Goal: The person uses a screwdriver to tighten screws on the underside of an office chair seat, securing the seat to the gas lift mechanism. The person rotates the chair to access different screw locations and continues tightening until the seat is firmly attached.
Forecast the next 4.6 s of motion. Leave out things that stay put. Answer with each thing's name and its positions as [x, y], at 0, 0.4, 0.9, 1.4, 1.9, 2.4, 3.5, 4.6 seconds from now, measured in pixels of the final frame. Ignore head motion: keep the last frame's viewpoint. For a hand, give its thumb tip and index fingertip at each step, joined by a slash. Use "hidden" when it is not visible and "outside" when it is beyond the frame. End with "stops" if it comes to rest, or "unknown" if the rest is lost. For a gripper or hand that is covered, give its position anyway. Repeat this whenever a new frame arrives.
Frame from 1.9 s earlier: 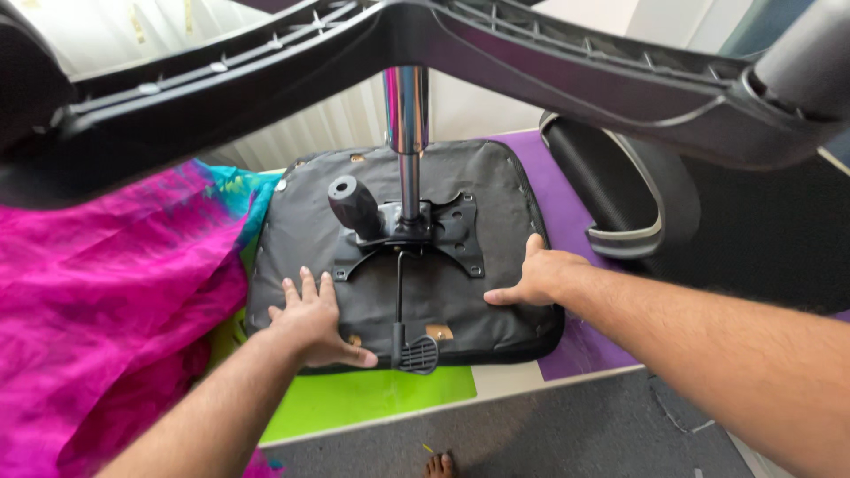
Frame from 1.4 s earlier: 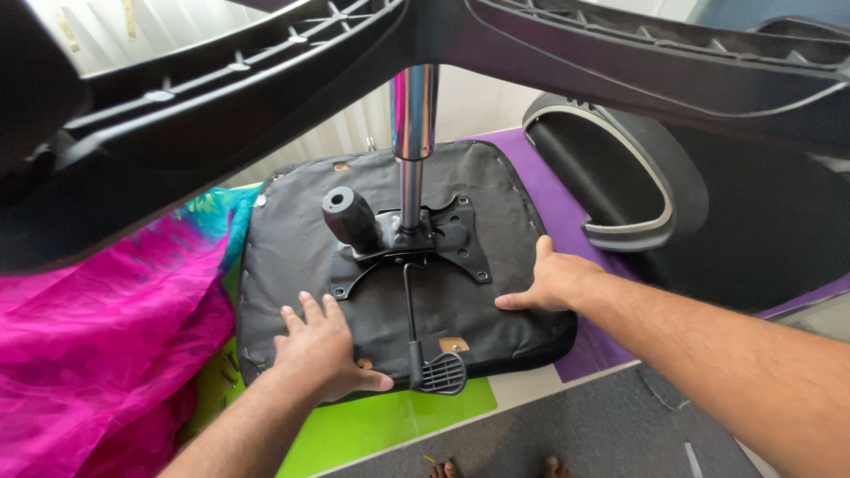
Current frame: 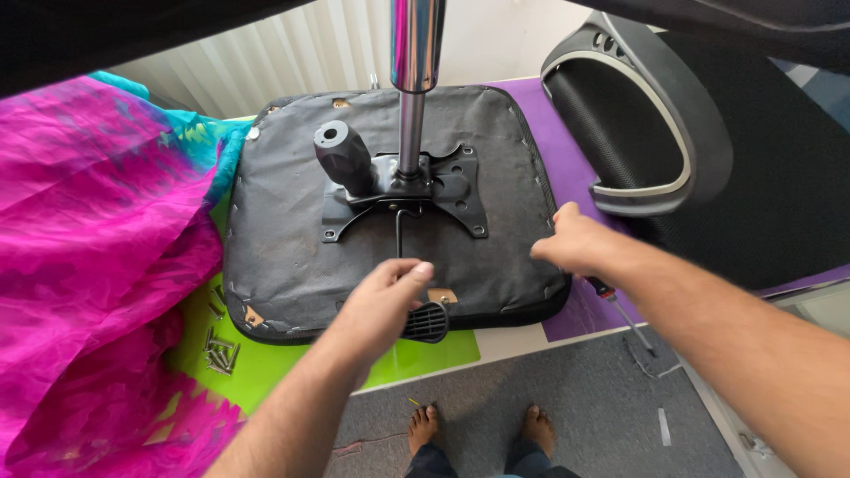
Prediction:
red and black screwdriver: [606, 292] [550, 228] [518, 211] [501, 216] [508, 230] [502, 243] [506, 239] [490, 262]
left hand: [427, 277]/[420, 271] [381, 307]/[370, 284] [383, 309]/[369, 280] [386, 303]/[368, 270] [379, 251]/[364, 253] [413, 304]/[388, 274] [442, 326]/[383, 301] [443, 350]/[412, 325]
right hand: [534, 251]/[563, 220] [538, 202]/[534, 197] [517, 193]/[524, 183] [518, 216]/[519, 191] [529, 220]/[525, 201] [520, 235]/[514, 218] [524, 237]/[519, 220] [498, 257]/[497, 242]

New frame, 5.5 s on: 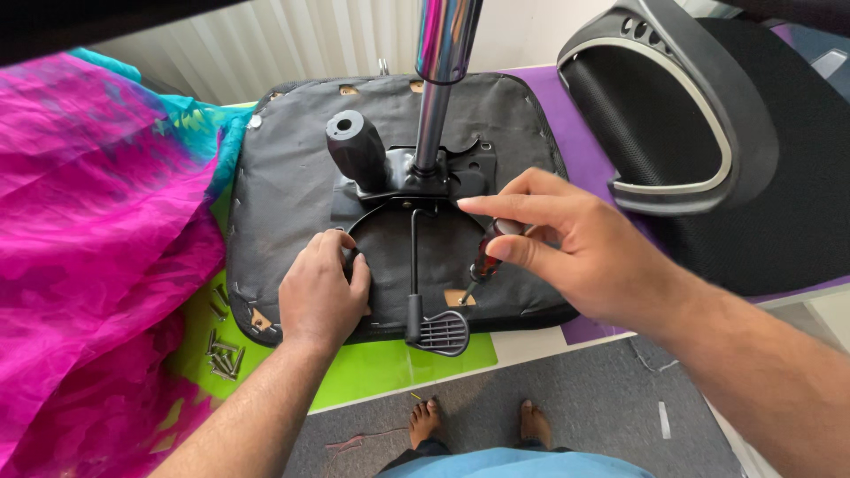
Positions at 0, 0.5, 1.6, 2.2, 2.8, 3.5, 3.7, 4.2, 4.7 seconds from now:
red and black screwdriver: [487, 258] [473, 259] [488, 258] [484, 257] [501, 249] [504, 241] [501, 246] [502, 245] [502, 253]
right hand: [491, 251]/[463, 212] [475, 250]/[465, 224] [495, 238]/[486, 216] [496, 240]/[482, 216] [525, 217]/[515, 206] [530, 210]/[516, 188] [530, 223]/[514, 210] [527, 230]/[514, 201] [513, 237]/[516, 219]

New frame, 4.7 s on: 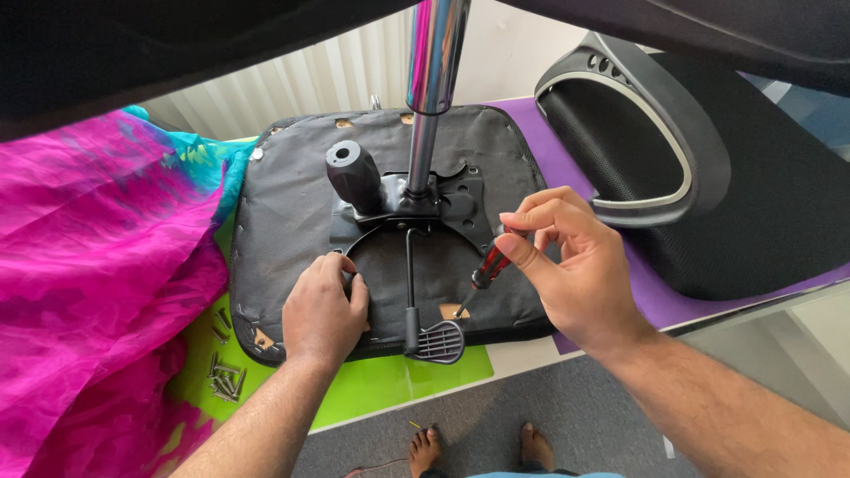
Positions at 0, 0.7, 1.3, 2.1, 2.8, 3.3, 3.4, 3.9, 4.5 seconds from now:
red and black screwdriver: [491, 264] [480, 267] [488, 255] [477, 261] [470, 262] [497, 257] [500, 256] [485, 264] [489, 261]
right hand: [500, 249]/[503, 232] [486, 258]/[486, 234] [511, 229]/[501, 221] [495, 240]/[488, 238] [482, 242]/[471, 229] [515, 225]/[507, 196] [522, 227]/[512, 205] [495, 244]/[491, 228] [501, 230]/[506, 220]

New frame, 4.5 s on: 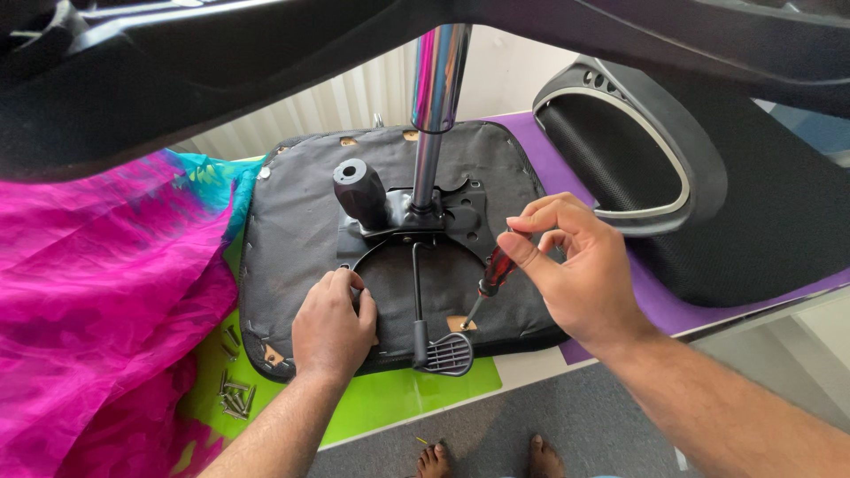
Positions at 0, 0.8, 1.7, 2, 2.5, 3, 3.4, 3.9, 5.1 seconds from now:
red and black screwdriver: [494, 272] [483, 278] [483, 274] [482, 276] [490, 271] [482, 279] [482, 275] [476, 278] [500, 267]
right hand: [506, 242]/[510, 232] [490, 260]/[490, 246] [488, 256]/[487, 241] [498, 253]/[488, 239] [499, 240]/[497, 221] [482, 256]/[487, 245] [494, 252]/[479, 234] [484, 255]/[475, 235] [520, 238]/[513, 226]

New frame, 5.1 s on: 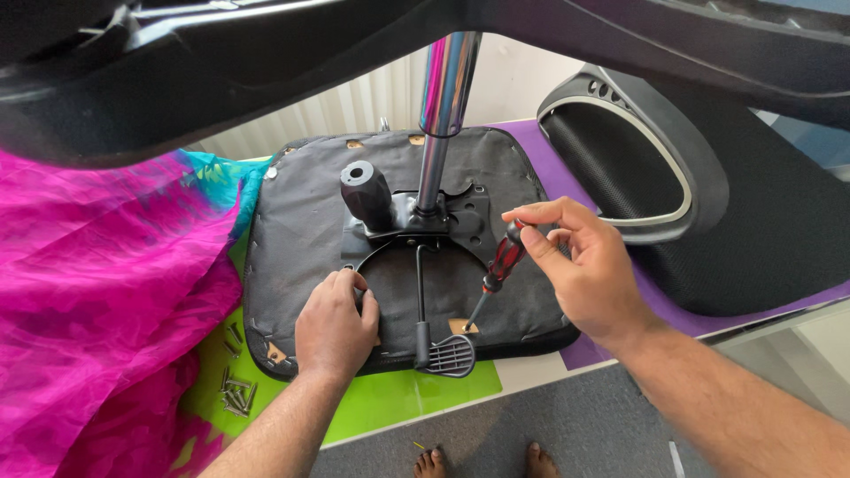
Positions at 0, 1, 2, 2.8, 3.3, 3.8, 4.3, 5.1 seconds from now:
red and black screwdriver: [501, 267] [496, 277] [492, 267] [496, 276] [493, 269] [500, 284] [519, 286] [497, 284]
right hand: [521, 238]/[514, 227] [511, 255]/[506, 242] [512, 245]/[494, 227] [504, 262]/[507, 242] [509, 245]/[494, 218] [509, 266]/[503, 249] [529, 274]/[523, 243] [496, 256]/[498, 242]

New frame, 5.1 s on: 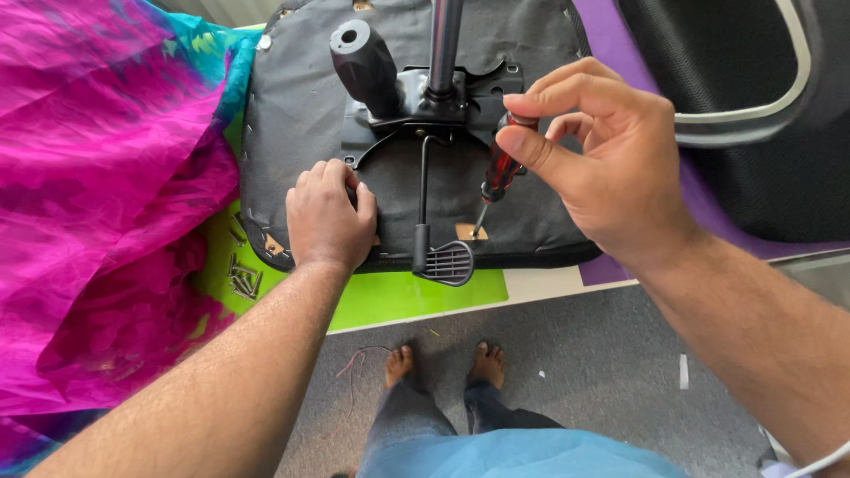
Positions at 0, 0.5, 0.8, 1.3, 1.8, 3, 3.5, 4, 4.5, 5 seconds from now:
red and black screwdriver: [498, 175] [478, 164] [493, 170] [488, 163] [498, 185] [518, 173] [512, 172] [512, 174] [517, 183] [512, 173]
right hand: [500, 139]/[505, 118] [492, 141]/[471, 107] [498, 135]/[510, 131] [503, 109]/[490, 100] [501, 161]/[511, 151] [551, 139]/[525, 114] [535, 148]/[517, 115] [533, 150]/[518, 122] [534, 162]/[532, 138] [530, 161]/[532, 134]

